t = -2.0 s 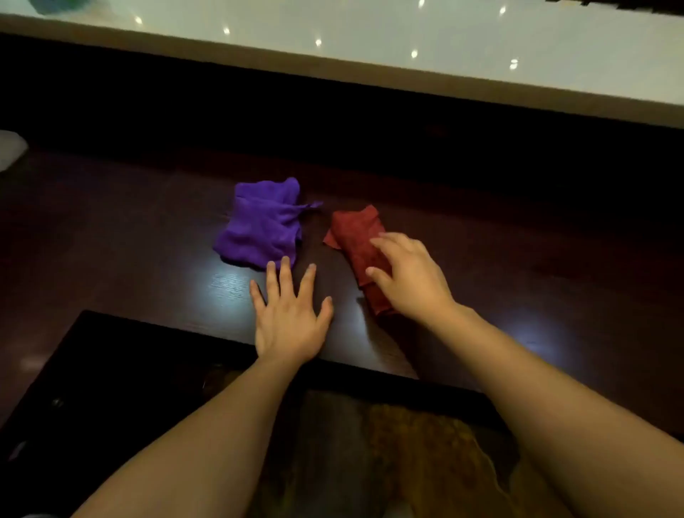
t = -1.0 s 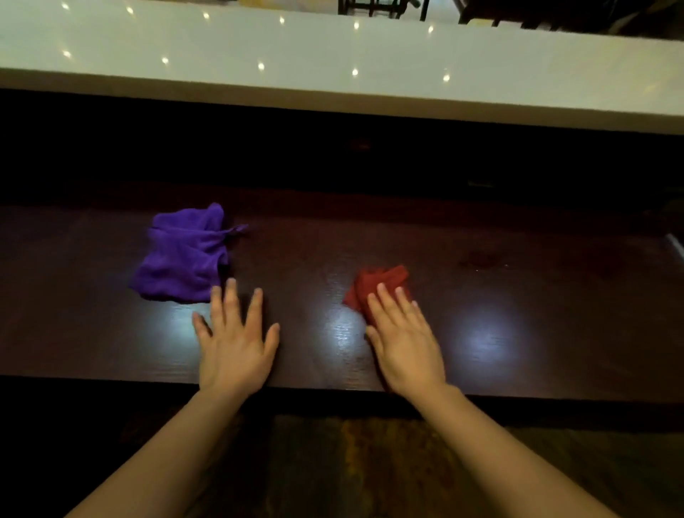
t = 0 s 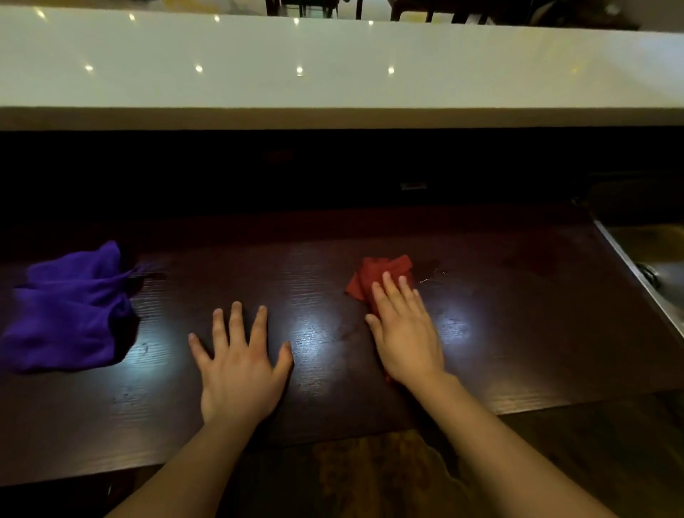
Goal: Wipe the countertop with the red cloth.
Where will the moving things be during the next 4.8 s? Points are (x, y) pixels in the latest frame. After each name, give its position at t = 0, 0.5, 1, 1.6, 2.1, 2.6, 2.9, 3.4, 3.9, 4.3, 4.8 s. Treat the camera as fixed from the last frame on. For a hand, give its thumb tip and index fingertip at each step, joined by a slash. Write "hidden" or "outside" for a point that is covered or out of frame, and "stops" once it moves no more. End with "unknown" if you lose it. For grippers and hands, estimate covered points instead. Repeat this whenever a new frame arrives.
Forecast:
red cloth: (383, 282) (385, 279) (371, 251) (361, 255) (441, 261) (440, 235) (372, 295) (348, 285) (321, 279) (439, 243) (473, 275)
left hand: (285, 345)/(259, 313) (289, 347)/(280, 311) (283, 343)/(278, 311) stops
right hand: (371, 314)/(377, 284) (380, 308)/(383, 281) (364, 273)/(367, 249) (351, 280)/(355, 254) (436, 286)/(437, 264) (435, 251)/(439, 233) (380, 328)/(370, 304) (348, 325)/(346, 292) (322, 314)/(319, 285) (427, 262)/(435, 242) (468, 298)/(474, 277)

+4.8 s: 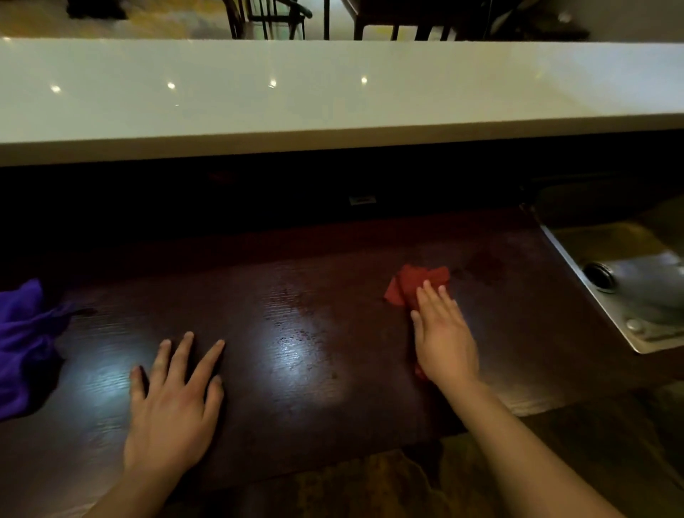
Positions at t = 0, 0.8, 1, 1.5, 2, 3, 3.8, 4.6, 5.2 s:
red cloth: (419, 290) (430, 315) (472, 296) (459, 308) (490, 293) (391, 285) (384, 288) (437, 243) (491, 239)
left hand: (216, 380)/(215, 347) (358, 333)/(338, 301) (355, 336)/(336, 307) (352, 339)/(335, 308) (351, 340)/(335, 307) (355, 339)/(337, 308) (353, 339)/(337, 308) (355, 339)/(328, 310) (353, 339)/(327, 309)
right hand: (415, 315)/(421, 292) (435, 349)/(428, 322) (476, 322)/(471, 301) (462, 334)/(457, 314) (495, 318)/(490, 299) (401, 309)/(391, 290) (397, 310)/(384, 291) (437, 261)/(438, 243) (492, 258)/(494, 242)

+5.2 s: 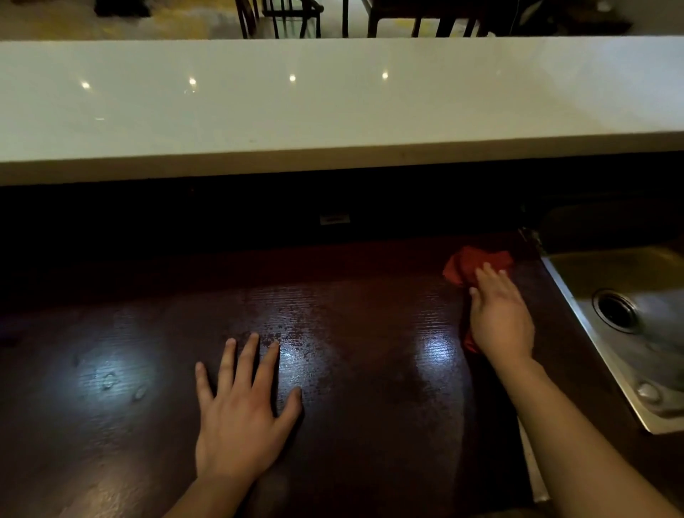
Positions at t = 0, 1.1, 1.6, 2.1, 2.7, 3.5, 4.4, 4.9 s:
red cloth: (478, 271) (362, 300) (262, 363) (196, 372) (292, 335) (195, 344) (152, 346) (85, 345)
left hand: (296, 391)/(274, 349) (214, 416)/(223, 380) (168, 420)/(180, 377) (170, 421)/(161, 385) (163, 420)/(160, 381) (164, 421)/(161, 381) (54, 471)/(59, 421) (48, 466)/(44, 417)
right hand: (477, 295)/(482, 276) (365, 329)/(365, 302) (273, 402)/(265, 367) (216, 416)/(197, 379) (295, 369)/(295, 338) (204, 384)/(196, 346) (174, 372)/(160, 340) (121, 379)/(94, 345)

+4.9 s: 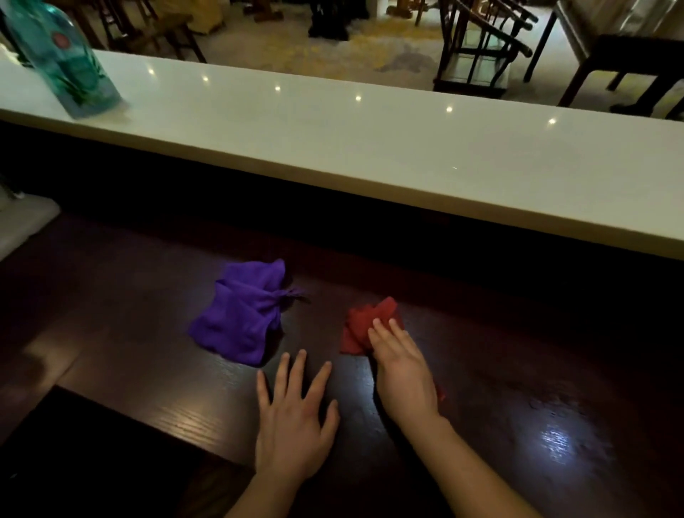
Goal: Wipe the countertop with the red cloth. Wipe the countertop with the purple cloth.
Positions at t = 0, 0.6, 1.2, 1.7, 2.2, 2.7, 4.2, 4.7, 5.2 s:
red cloth: (373, 327) (388, 314) (380, 311) (359, 295) (318, 274) (333, 286) stops
purple cloth: (243, 311) (243, 311) (243, 311) (243, 311) (243, 311) (241, 313) (348, 338) (439, 330) (465, 357)
left hand: (333, 410)/(328, 368) (328, 403)/(323, 366) (327, 402)/(322, 368) (328, 408)/(321, 370) (331, 415)/(324, 375) (332, 414)/(321, 362) (335, 425)/(314, 355) (357, 433)/(354, 385) (350, 423)/(353, 382)
right hand: (386, 363)/(372, 328) (392, 346)/(386, 315) (389, 342)/(379, 313) (370, 302)/(365, 283) (309, 295)/(312, 267) (226, 338)/(226, 298) (331, 377)/(325, 339) (413, 348)/(422, 310) (439, 383)/(449, 342)

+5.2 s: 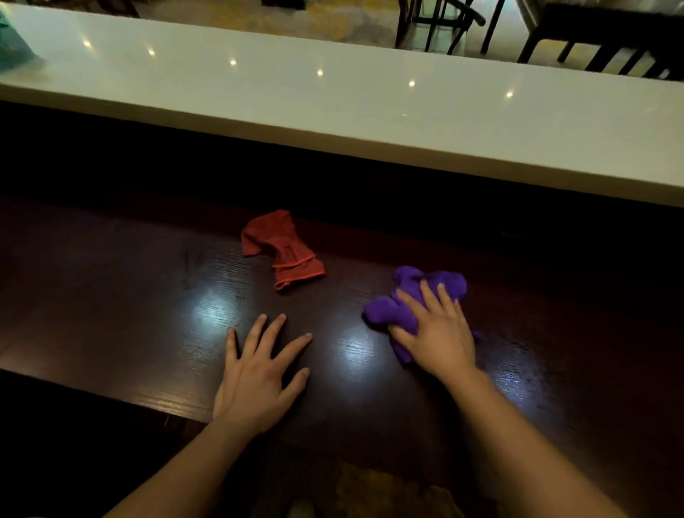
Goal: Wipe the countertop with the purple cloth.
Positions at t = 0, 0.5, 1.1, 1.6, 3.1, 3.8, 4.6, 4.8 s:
purple cloth: (415, 305) (447, 322) (506, 337) (588, 402) outside (654, 338) (538, 340) (549, 285)
left hand: (305, 371)/(307, 335) (306, 373)/(306, 337) (389, 362)/(390, 328) (390, 362)/(390, 327) (451, 372)/(437, 336) stops
right hand: (390, 328)/(399, 292) (425, 343)/(434, 306) (476, 356)/(493, 321) (551, 424)/(576, 385) (670, 417)/outside (611, 331)/(637, 316) (526, 371)/(521, 330) (520, 286)/(534, 267)

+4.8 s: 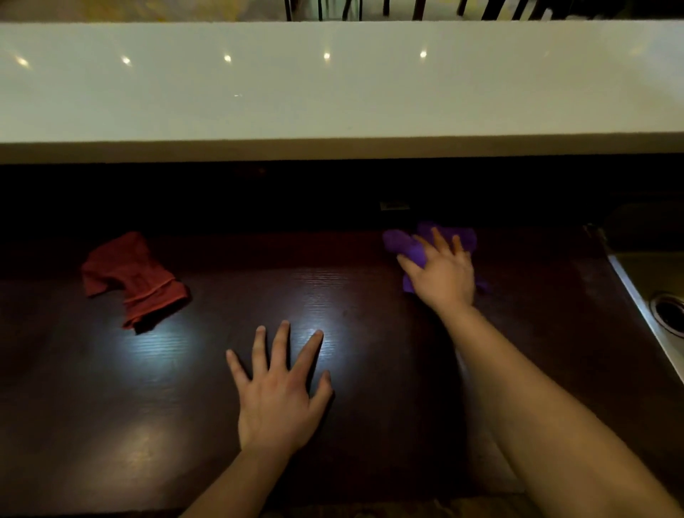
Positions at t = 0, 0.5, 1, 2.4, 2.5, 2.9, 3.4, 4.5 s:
purple cloth: (430, 253) (378, 247) (460, 260) (433, 278) (405, 317) (342, 272) (310, 259) (201, 304)
left hand: (326, 377)/(318, 336) (326, 379)/(319, 337) (325, 378)/(319, 339) (324, 377)/(316, 340) (323, 376)/(315, 340) (320, 380)/(314, 343) (191, 398)/(193, 363) (125, 405)/(134, 370)
right hand: (398, 262)/(412, 238) (348, 261)/(359, 234) (443, 279)/(453, 250) (405, 302)/(418, 272) (388, 355)/(386, 312) (314, 297)/(327, 267) (281, 279)/(294, 250) (183, 336)/(185, 295)

